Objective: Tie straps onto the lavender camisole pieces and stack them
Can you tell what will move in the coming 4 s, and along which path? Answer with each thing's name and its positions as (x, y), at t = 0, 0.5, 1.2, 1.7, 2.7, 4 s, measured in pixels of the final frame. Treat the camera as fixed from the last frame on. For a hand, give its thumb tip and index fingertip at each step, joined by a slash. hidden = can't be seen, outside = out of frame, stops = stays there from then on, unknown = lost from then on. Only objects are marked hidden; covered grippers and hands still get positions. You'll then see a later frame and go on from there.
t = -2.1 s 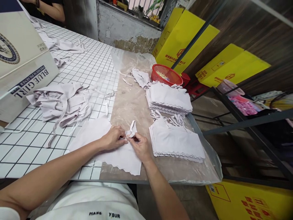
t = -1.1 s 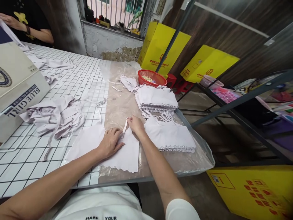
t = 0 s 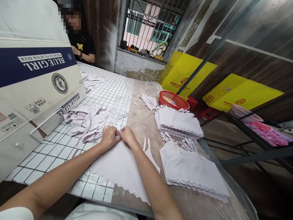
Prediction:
lavender camisole with scalloped hem: (121, 164) (120, 163) (116, 164) (114, 165) (121, 164) (122, 169)
left hand: (119, 136)/(117, 136) (119, 135)/(116, 136) (118, 135)/(117, 136) (117, 135)/(118, 137) (119, 133)/(118, 133) (119, 151)/(116, 152)
right hand: (119, 132)/(120, 133) (119, 132)/(121, 131) (130, 177)/(120, 161) (113, 141)/(121, 143) (125, 146)/(125, 146) (122, 150)/(123, 149)

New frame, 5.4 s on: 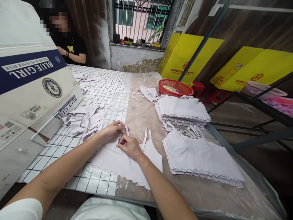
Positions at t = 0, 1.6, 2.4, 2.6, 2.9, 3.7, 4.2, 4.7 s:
lavender camisole with scalloped hem: (124, 162) (131, 182) (248, 115) (234, 144) (238, 159) (223, 167) (208, 160) (196, 159)
right hand: (117, 145)/(120, 145) (156, 187)/(160, 190) (243, 110)/(244, 113) (231, 137)/(239, 141) (231, 150)/(242, 158) (236, 167)/(240, 170) (215, 153)/(209, 150) (189, 147)/(189, 139)

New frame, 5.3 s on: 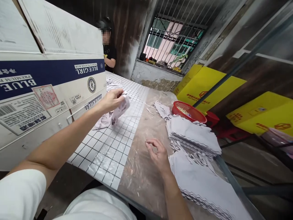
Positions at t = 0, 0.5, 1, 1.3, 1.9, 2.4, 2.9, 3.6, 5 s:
lavender camisole with scalloped hem: (120, 109) (137, 153) (132, 147) (138, 136) (138, 160) (136, 161) (142, 160) (150, 170) (165, 158)
left hand: (125, 97)/(125, 101) (143, 129)/(139, 128) (127, 128)/(127, 127) (125, 114)/(128, 112) (109, 153)/(108, 152) (108, 156)/(111, 153) (137, 151)/(131, 153) (138, 142)/(157, 172) (134, 136)/(135, 136)
right hand: (147, 143)/(145, 143) (150, 142)/(150, 143) (137, 158)/(138, 153) (161, 155)/(158, 153) (163, 194)/(163, 197) (155, 191)/(159, 186) (137, 172)/(144, 159) (156, 152)/(157, 155) (197, 165)/(196, 173)

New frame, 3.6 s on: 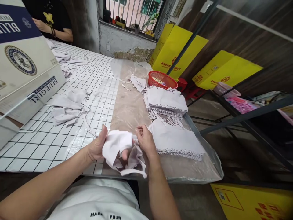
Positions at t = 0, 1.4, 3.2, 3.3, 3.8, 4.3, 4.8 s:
lavender camisole with scalloped hem: (122, 150) (136, 132) (117, 142) (115, 138) (114, 144) (113, 144) (117, 148)
left hand: (105, 124)/(134, 146) (107, 118)/(108, 118) (90, 103)/(87, 105) (97, 111)/(97, 113) (91, 145)/(85, 137) (88, 138)/(85, 138) (124, 133)/(122, 134)
right hand: (134, 127)/(137, 129) (169, 128)/(169, 134) (149, 133)/(149, 136) (147, 128)/(147, 127) (133, 148)/(134, 148) (135, 147)/(134, 149) (137, 130)/(135, 129)

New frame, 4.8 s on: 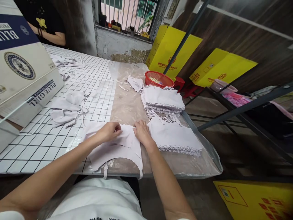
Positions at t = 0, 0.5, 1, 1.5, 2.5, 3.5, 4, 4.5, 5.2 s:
lavender camisole with scalloped hem: (115, 147) (118, 145) (120, 143) (107, 114) (97, 79) (114, 99) (131, 66) (113, 125) (109, 142)
left hand: (122, 131)/(120, 133) (138, 126)/(130, 128) (142, 119)/(131, 120) (134, 63)/(115, 72) (39, 1)/(36, 10) (83, 45)/(76, 45) (89, 39)/(88, 40) (75, 125)/(77, 127) (126, 132)/(129, 129)
right hand: (135, 129)/(133, 127) (132, 124)/(132, 126) (136, 135)/(135, 128) (125, 130)/(124, 124) (141, 91)/(138, 93) (147, 106)/(148, 103) (158, 73)/(157, 71) (141, 139)/(134, 138) (128, 117)/(130, 121)

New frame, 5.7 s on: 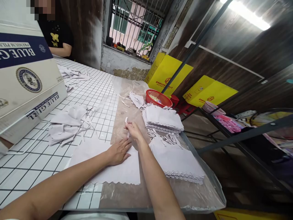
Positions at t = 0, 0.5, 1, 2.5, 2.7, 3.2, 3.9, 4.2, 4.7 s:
left hand: (130, 154)/(132, 145) (129, 154)/(132, 144) (127, 152)/(131, 145) (120, 151)/(120, 149) (119, 153)/(119, 150) (120, 145)/(121, 148) (120, 153)/(119, 153) stops
right hand: (126, 123)/(125, 122) (135, 148)/(134, 150) (128, 148)/(133, 150) (125, 143)/(122, 143) (124, 144)/(122, 144) (122, 145)/(122, 145) (121, 147)/(121, 148) (121, 146)/(121, 148) (120, 149)/(121, 152)

